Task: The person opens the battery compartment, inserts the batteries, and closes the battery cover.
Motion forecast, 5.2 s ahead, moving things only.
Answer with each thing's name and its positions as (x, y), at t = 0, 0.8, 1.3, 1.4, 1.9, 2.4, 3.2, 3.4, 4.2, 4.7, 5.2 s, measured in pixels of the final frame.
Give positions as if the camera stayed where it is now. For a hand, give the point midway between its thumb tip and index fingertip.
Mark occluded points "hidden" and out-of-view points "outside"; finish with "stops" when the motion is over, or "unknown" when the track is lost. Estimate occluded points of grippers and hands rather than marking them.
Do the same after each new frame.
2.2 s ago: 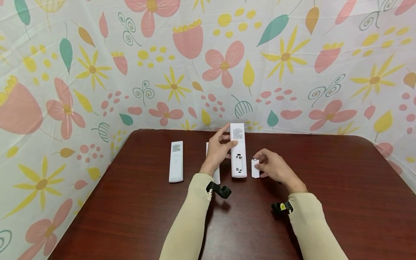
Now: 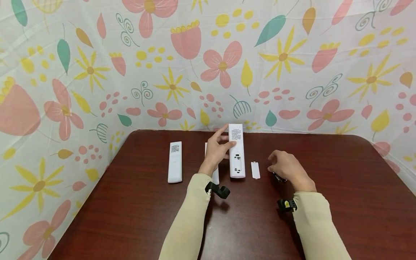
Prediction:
blue and silver battery: hidden hidden (268, 165) (266, 164) (252, 160) (244, 159) (238, 163) (237, 163) (238, 161) (240, 163) (240, 164)
right hand: (277, 165) (279, 171) (274, 164) (271, 161) (257, 155) (250, 155) (245, 157) (244, 157) (251, 142) stops

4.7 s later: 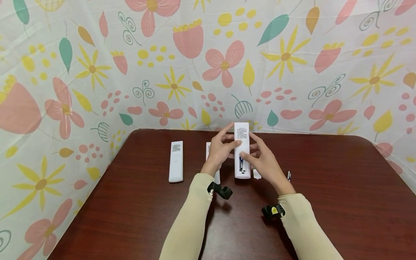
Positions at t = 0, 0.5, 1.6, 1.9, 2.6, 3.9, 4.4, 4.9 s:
right hand: (252, 142) (254, 143) (254, 143) (254, 145) (261, 142) (291, 158) (299, 171) (299, 172)

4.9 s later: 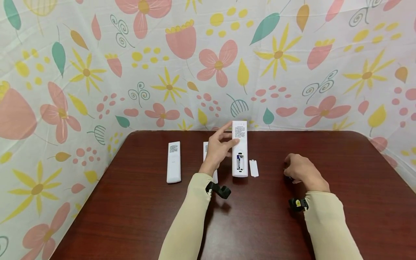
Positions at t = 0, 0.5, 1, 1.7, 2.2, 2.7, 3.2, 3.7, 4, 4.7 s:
blue and silver battery: (281, 170) (277, 165) (259, 157) (243, 159) (241, 158) stops
right hand: (295, 168) (283, 164) (265, 156) (251, 159) (249, 158) (246, 162) (247, 159) (248, 150) stops

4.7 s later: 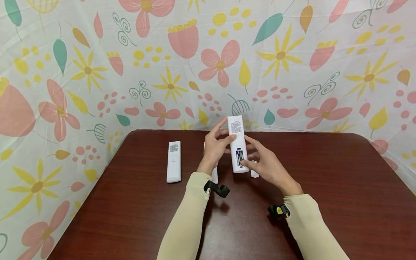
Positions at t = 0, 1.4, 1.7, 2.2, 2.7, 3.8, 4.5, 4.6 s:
white battery cover: (254, 172) (254, 172) (255, 169) (254, 169) (254, 167) (255, 164) (253, 158) (253, 157)
right hand: (250, 150) (257, 152) (259, 158) (258, 166) (259, 168) (261, 162) (260, 155) (260, 153)

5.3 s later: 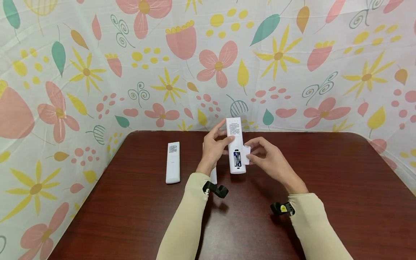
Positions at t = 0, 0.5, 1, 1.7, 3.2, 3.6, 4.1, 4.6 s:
white battery cover: (246, 155) (240, 159) (240, 160) (239, 159) (239, 160) stops
right hand: (253, 151) (248, 156) (247, 157) (251, 145) stops

